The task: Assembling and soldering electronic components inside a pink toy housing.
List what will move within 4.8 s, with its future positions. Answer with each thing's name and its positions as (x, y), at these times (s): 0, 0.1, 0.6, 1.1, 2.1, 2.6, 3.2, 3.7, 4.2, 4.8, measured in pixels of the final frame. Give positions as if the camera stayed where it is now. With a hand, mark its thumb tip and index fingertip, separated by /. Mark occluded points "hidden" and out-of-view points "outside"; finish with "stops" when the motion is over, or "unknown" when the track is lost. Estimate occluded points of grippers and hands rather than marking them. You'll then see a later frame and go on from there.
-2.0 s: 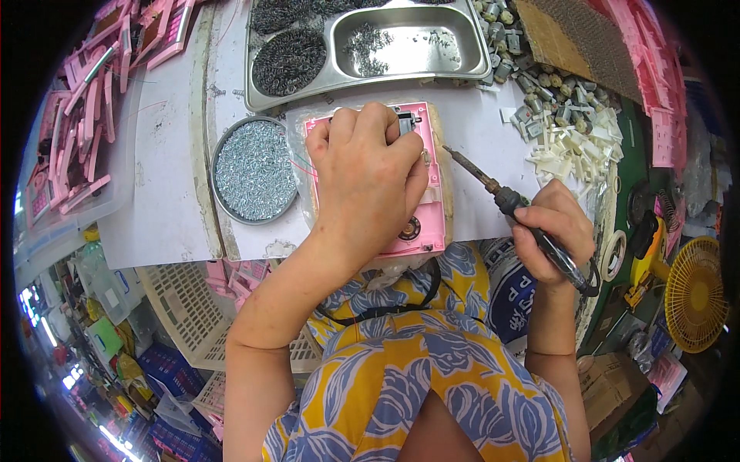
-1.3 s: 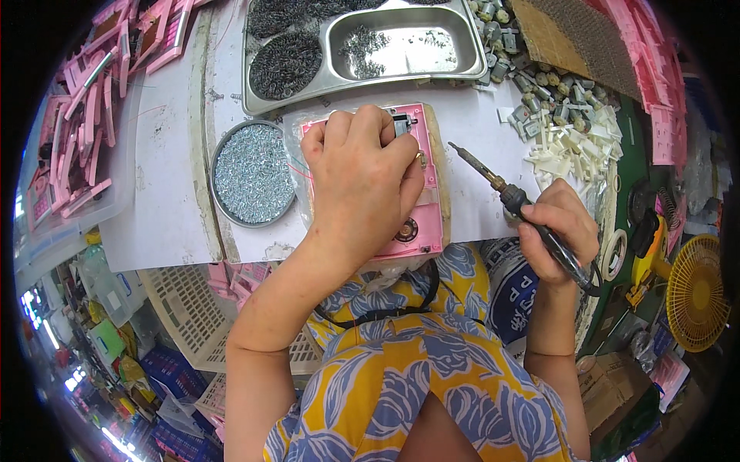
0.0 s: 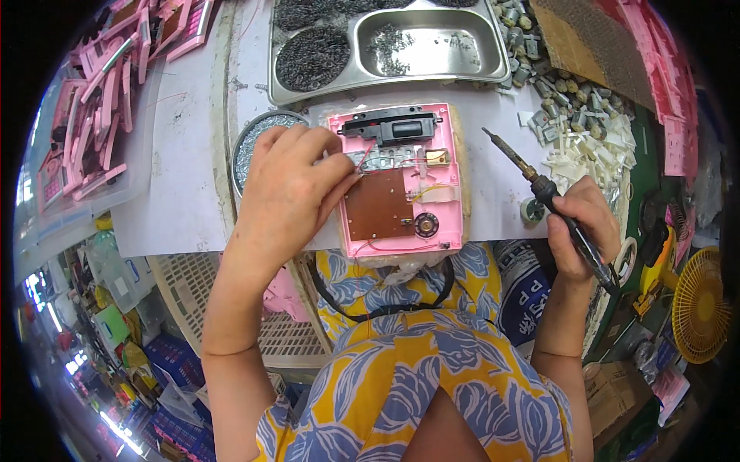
black soldering iron: (555, 206) (553, 196) (450, 114) (451, 126) (512, 178) (497, 201) (489, 203) (492, 198) (492, 193) (505, 204)
thin red wire: (363, 159) (369, 151) (405, 155) (406, 151) (393, 152) (395, 145) (394, 144) stops
left hand: (347, 180)/(339, 170) (365, 167)/(362, 158) (406, 163)/(402, 158) (401, 165)/(398, 161) (391, 160)/(382, 154) (390, 153)/(381, 155) (389, 154)/(381, 156) (389, 151)/(379, 154) stops
right hand: (547, 214)/(558, 199) (545, 206)/(558, 184) (422, 154)/(418, 80) (418, 163)/(431, 96) (483, 196)/(501, 159) (478, 206)/(485, 181) (473, 207)/(473, 190) (476, 202)/(475, 181) (470, 195)/(472, 173) (489, 212)/(494, 185)

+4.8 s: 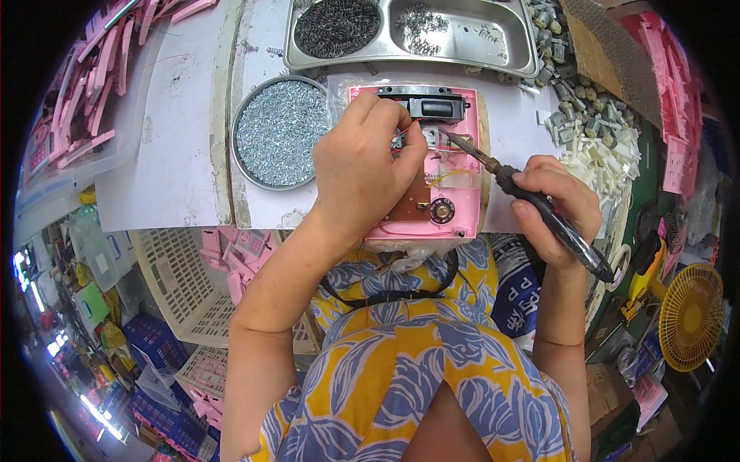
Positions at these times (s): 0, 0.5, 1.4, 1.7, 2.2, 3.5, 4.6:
black soldering iron: (527, 198) (549, 205) (489, 147) (491, 164) (534, 254) (550, 248) (535, 251)
thin red wire: (410, 124) (411, 123) (396, 128) stops
thin yellow wires: (451, 173) (451, 173) (452, 176) (456, 184) (435, 198) (449, 199) hidden
left hand: (412, 127)/(403, 128) (410, 128)/(401, 122) (442, 185)/(438, 177) (440, 186)/(439, 180) (431, 203)/(428, 193) (433, 210)/(439, 199) (424, 215)/(436, 207)
right hand: (509, 204)/(519, 178) (539, 213)/(551, 187) (464, 178)/(481, 126) (478, 195)/(494, 160) (520, 259)/(526, 240) (537, 254)/(546, 232) (520, 258)/(525, 237)

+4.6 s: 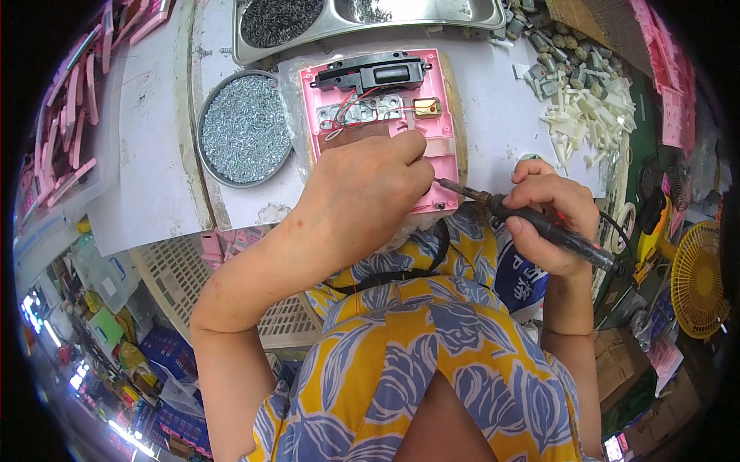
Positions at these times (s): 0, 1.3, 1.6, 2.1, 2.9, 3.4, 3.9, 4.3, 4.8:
left hand: (400, 191)/(411, 180) (398, 179)/(415, 146) (335, 156)/(338, 113) (407, 124)/(414, 102) (391, 133)/(417, 104) (395, 132)/(416, 106) (396, 130)/(417, 105) (382, 151)/(400, 115) (344, 189)/(387, 134)
right hand: (511, 226)/(513, 202) (641, 205)/(630, 184) (438, 219)/(441, 187) (458, 159)/(466, 136) (446, 109)/(458, 109) (447, 109)/(465, 110) (452, 107)/(466, 106) (448, 119)/(452, 114) unknown

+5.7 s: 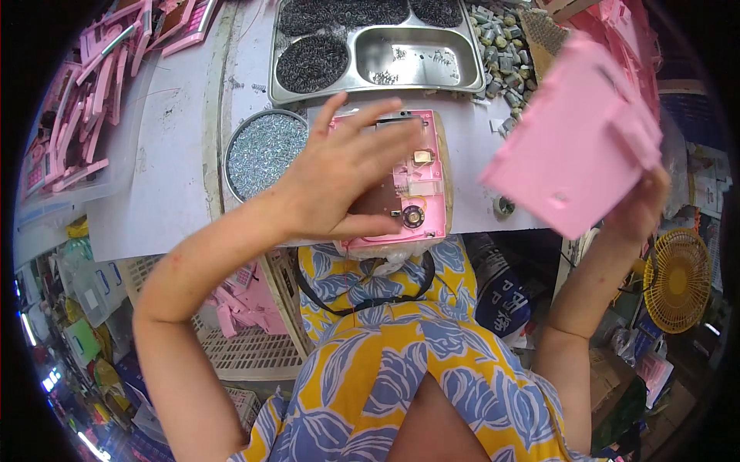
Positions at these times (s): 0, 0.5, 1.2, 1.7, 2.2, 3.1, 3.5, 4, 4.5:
pink plastic back cover: (575, 136) (400, 153) (383, 175) stops
gray electric screwdriver: hidden hidden hidden hidden (573, 132) (598, 216) (581, 262) (611, 266) (606, 264)
left hand: (392, 221)/(423, 130) (375, 189)/(329, 108) (348, 223)/(330, 184) (275, 149)/(266, 153) (366, 201)/(368, 194) (271, 150)/(261, 158) (265, 138)/(261, 140) (431, 245)/(430, 234) (440, 247)/(437, 238)
right hand: (654, 162)/(635, 127) (452, 205)/(466, 144) (426, 204)/(418, 157) unknown

